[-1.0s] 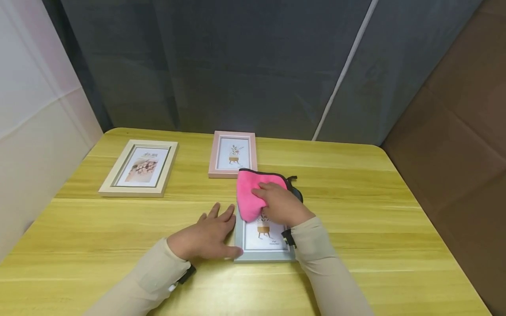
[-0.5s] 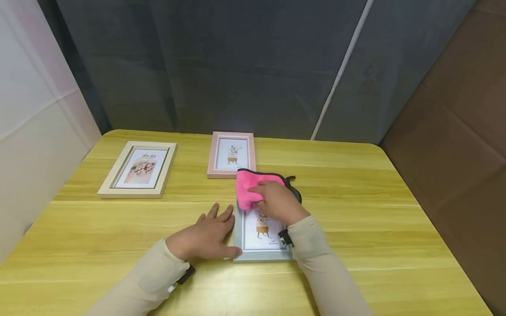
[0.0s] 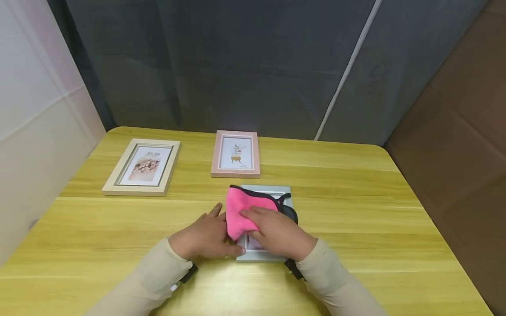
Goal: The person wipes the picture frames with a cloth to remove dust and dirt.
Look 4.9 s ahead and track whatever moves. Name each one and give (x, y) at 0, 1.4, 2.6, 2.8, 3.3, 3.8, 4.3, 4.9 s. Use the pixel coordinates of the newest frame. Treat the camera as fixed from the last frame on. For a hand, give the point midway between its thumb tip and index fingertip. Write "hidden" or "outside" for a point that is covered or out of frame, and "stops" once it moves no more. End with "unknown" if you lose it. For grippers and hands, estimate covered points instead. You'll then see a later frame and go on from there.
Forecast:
pink cleaning cloth with black trim: (253, 210) (256, 185) (259, 191) (254, 222) (255, 212) (259, 200) (259, 219) (278, 200)
left hand: (233, 232) (230, 232) (231, 232) (232, 234) (233, 233) (231, 231) (233, 233) (229, 222)
right hand: (232, 218) (240, 189) (242, 198) (244, 223) (236, 221) (244, 207) (243, 225) (261, 203)

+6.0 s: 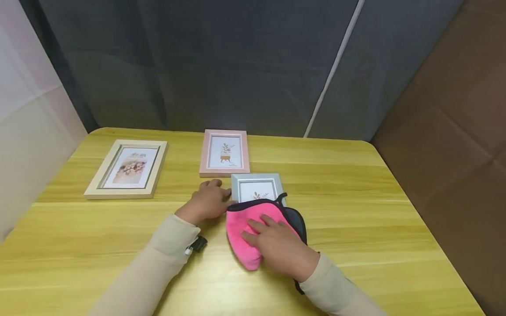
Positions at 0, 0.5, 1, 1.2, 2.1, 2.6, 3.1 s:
pink cleaning cloth with black trim: (259, 230) (280, 223) (286, 222) (283, 220) (261, 228) (282, 221) (326, 187)
right hand: (244, 239) (265, 230) (267, 232) (264, 230) (253, 235) (267, 231) (307, 190)

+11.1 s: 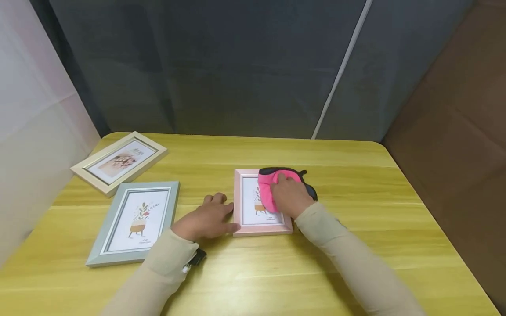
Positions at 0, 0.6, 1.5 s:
pink cleaning cloth with black trim: (281, 188) (281, 200) (283, 183)
right hand: (264, 193) (276, 200) (263, 188)

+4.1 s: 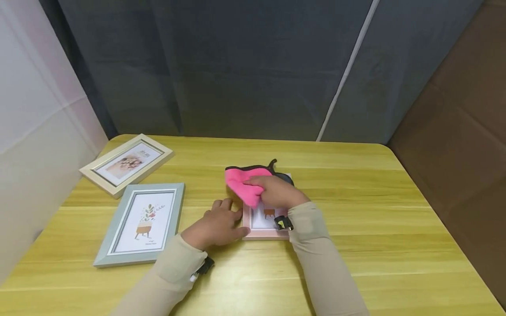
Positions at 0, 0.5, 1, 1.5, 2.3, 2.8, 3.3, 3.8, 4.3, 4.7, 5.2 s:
pink cleaning cloth with black trim: (253, 183) (269, 182) (276, 181) (258, 203) (257, 190) (259, 225) (258, 189) (259, 228) (257, 190) (277, 219) (271, 230)
left hand: (236, 218) (235, 219) (235, 219) (236, 222) (236, 222) (231, 221) (237, 220) (232, 222) (236, 220) (227, 206) (235, 199)
right hand: (245, 186) (251, 188) (253, 188) (250, 208) (235, 196) (244, 228) (238, 195) (244, 234) (241, 197) (259, 219) (254, 235)

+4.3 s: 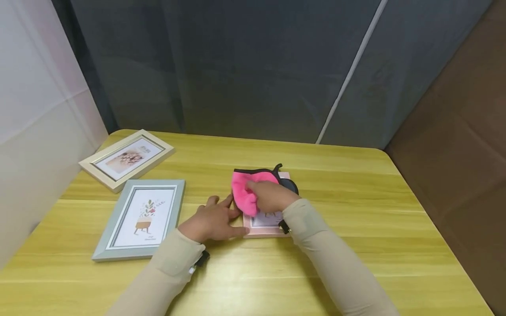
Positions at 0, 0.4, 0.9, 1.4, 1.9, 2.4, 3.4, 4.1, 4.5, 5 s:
pink cleaning cloth with black trim: (258, 189) (277, 219) (271, 230) (272, 229) (295, 222) (299, 220) (269, 228) (299, 222) (292, 190) (294, 223)
left hand: (236, 219) (227, 204) (235, 198) stops
right hand: (241, 196) (259, 217) (254, 234) (256, 231) (269, 229) (269, 230) (251, 232) (276, 229) (272, 198) (280, 228)

